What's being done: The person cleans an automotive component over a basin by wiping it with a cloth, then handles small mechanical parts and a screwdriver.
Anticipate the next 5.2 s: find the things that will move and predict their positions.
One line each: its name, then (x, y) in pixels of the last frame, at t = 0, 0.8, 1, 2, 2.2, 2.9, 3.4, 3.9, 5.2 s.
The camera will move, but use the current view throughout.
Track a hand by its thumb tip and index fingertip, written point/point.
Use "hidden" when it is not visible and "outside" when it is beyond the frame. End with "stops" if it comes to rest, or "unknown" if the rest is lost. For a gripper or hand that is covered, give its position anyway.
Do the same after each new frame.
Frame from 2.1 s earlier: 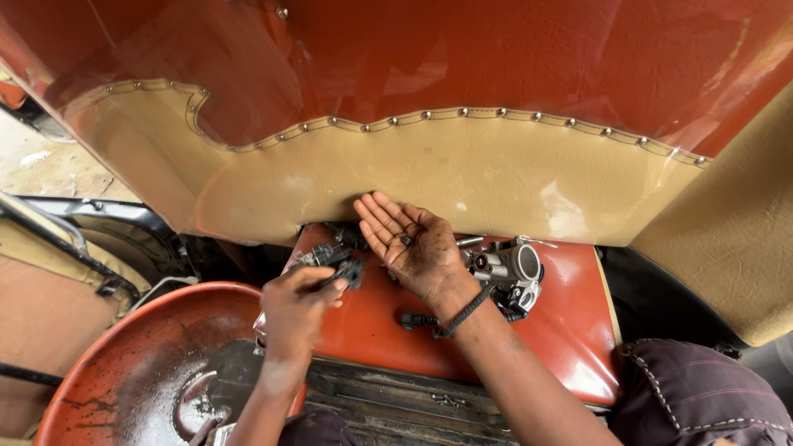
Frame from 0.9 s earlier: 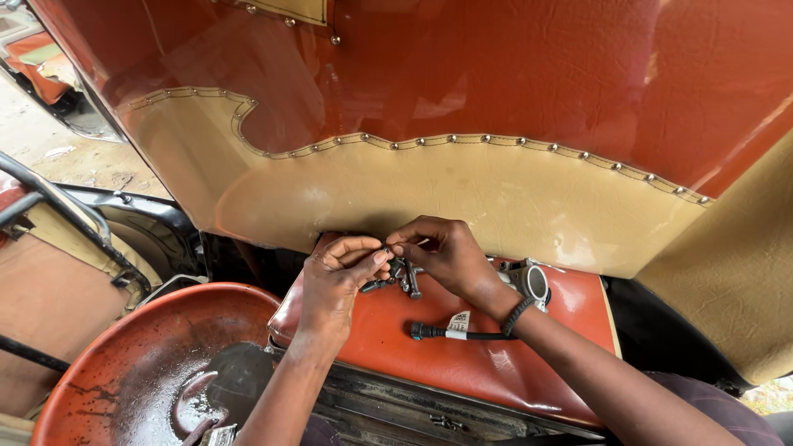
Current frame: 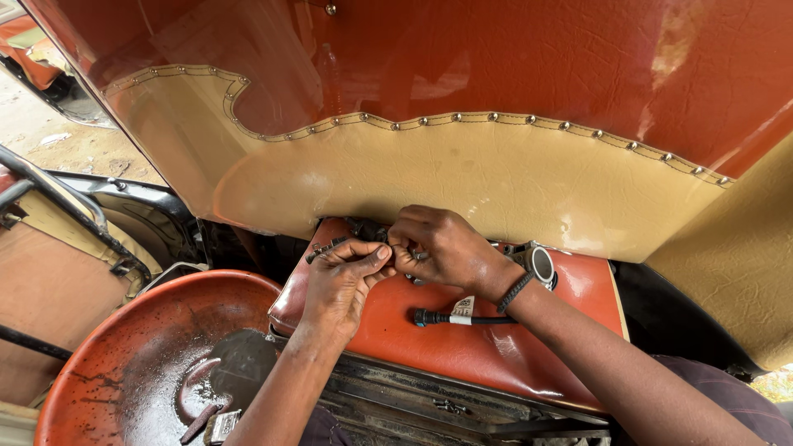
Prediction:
left hand: (380, 250)/(378, 248) (376, 249)/(373, 245) (376, 248)/(375, 245) (378, 242)/(380, 240) (386, 243)/(386, 243) (383, 248)/(384, 246) (378, 240)/(383, 240) (379, 237)/(386, 238) (391, 242)/(392, 239)

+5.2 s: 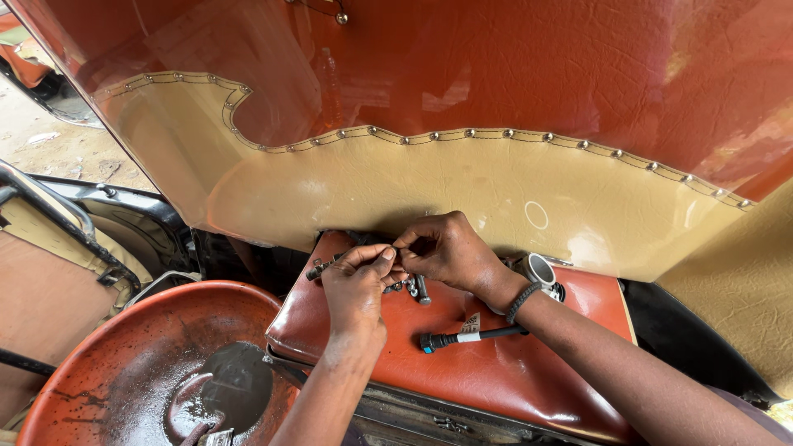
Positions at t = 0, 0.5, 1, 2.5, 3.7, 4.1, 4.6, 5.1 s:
small black rubber seal: (396, 250) (397, 247) (402, 247) (405, 252) (410, 265) (398, 254) (398, 258) (398, 251)
left hand: (391, 251)/(392, 248) (390, 247)/(393, 246) (397, 247)/(397, 241) (399, 259)/(399, 244) (405, 269)/(406, 257) (389, 261)/(394, 248) (387, 258)/(396, 255) (388, 248)/(395, 250)
right hand: (404, 255)/(400, 247) (408, 250)/(402, 243) (410, 248)/(409, 242) (413, 254)/(409, 244) (414, 267)/(414, 259) (412, 261)/(405, 250) (411, 262)/(397, 249) (408, 257)/(398, 246)

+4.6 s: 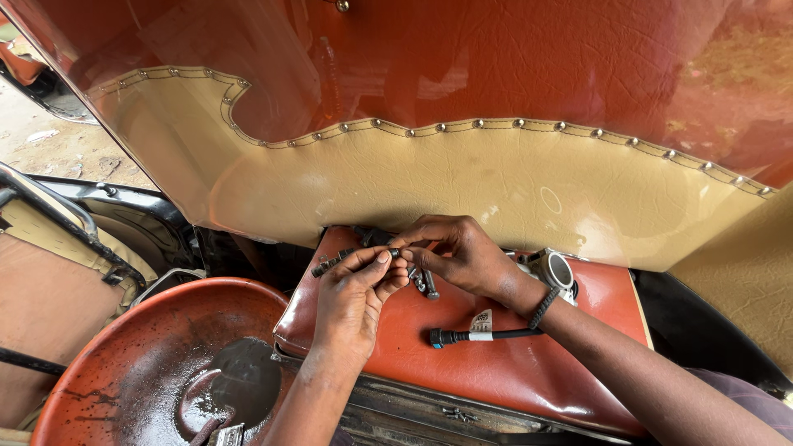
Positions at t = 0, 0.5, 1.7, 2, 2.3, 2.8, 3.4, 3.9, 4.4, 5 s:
small black rubber seal: (395, 253) (396, 245) (409, 237) stops
left hand: (384, 253)/(393, 249) (385, 242)/(392, 244) (404, 245)/(405, 232) (411, 248)/(401, 230) (408, 250)/(401, 232) (410, 250)/(406, 232) (409, 248)/(403, 234) stops
right hand: (410, 256)/(394, 244) (406, 251)/(395, 240) (419, 239)/(414, 233) (420, 243)/(415, 234) (416, 245)/(410, 237) (418, 242)/(413, 234) (420, 246)/(414, 234) (419, 246)/(417, 229) (416, 245)/(412, 232) (415, 244)/(410, 233)

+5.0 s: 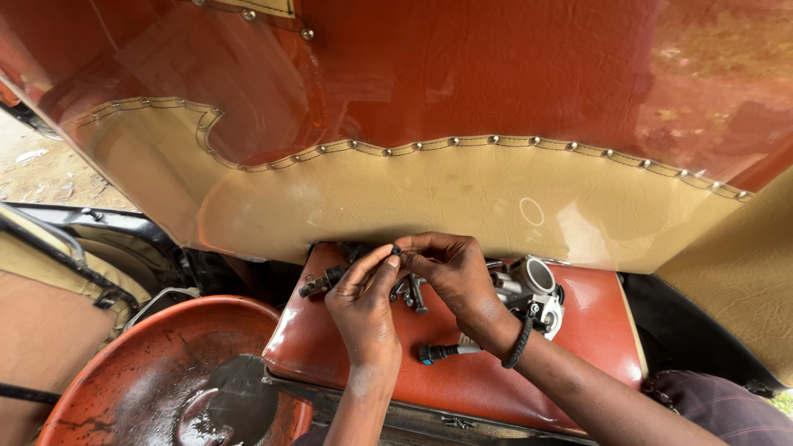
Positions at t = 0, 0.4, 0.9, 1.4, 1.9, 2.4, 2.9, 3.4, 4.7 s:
left hand: (392, 261)/(389, 246) (389, 263)/(386, 249) (390, 265)/(387, 251) (389, 264)/(389, 251) (391, 267)/(392, 256) (390, 269)/(394, 259) (391, 265)/(393, 253) (391, 267)/(392, 255) (388, 273)/(393, 263)

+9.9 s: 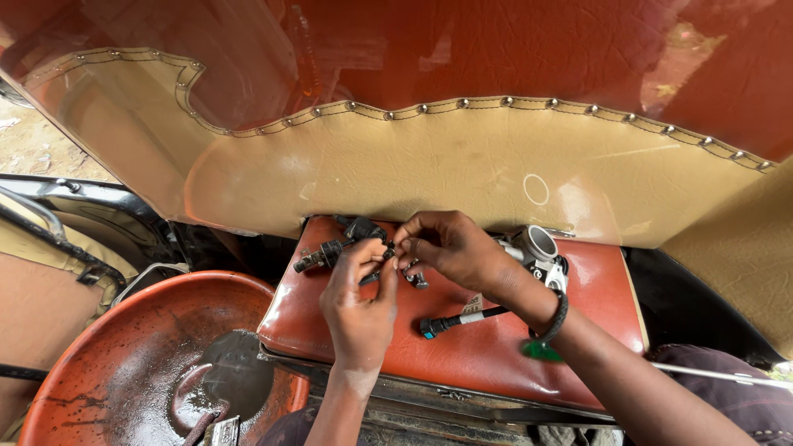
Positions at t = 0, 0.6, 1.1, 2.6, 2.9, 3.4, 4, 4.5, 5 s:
small black rubber seal: (390, 250) (402, 247) (476, 216) (435, 265) (436, 267) (438, 271) (432, 274) (431, 268) (427, 260)
green-handled screwdriver: (657, 367) (657, 367) (647, 386) (366, 332) (373, 338) (388, 346) (402, 343) (397, 343) (389, 339)
left hand: (395, 264)/(382, 243) (407, 260)/(394, 234) (625, 405)/(635, 385) (382, 321)/(380, 306) (390, 323)/(390, 314) (405, 326)/(404, 323) (412, 329)/(411, 339) (411, 324)/(410, 339) (401, 323)/(400, 340)
right hand: (404, 249)/(397, 245) (415, 258)/(404, 248) (476, 225)/(479, 222) (440, 278)/(426, 266) (439, 279)/(428, 265) (441, 280)/(432, 266) (440, 283)/(432, 269) (436, 280)/(428, 265) (434, 268)/(429, 257)

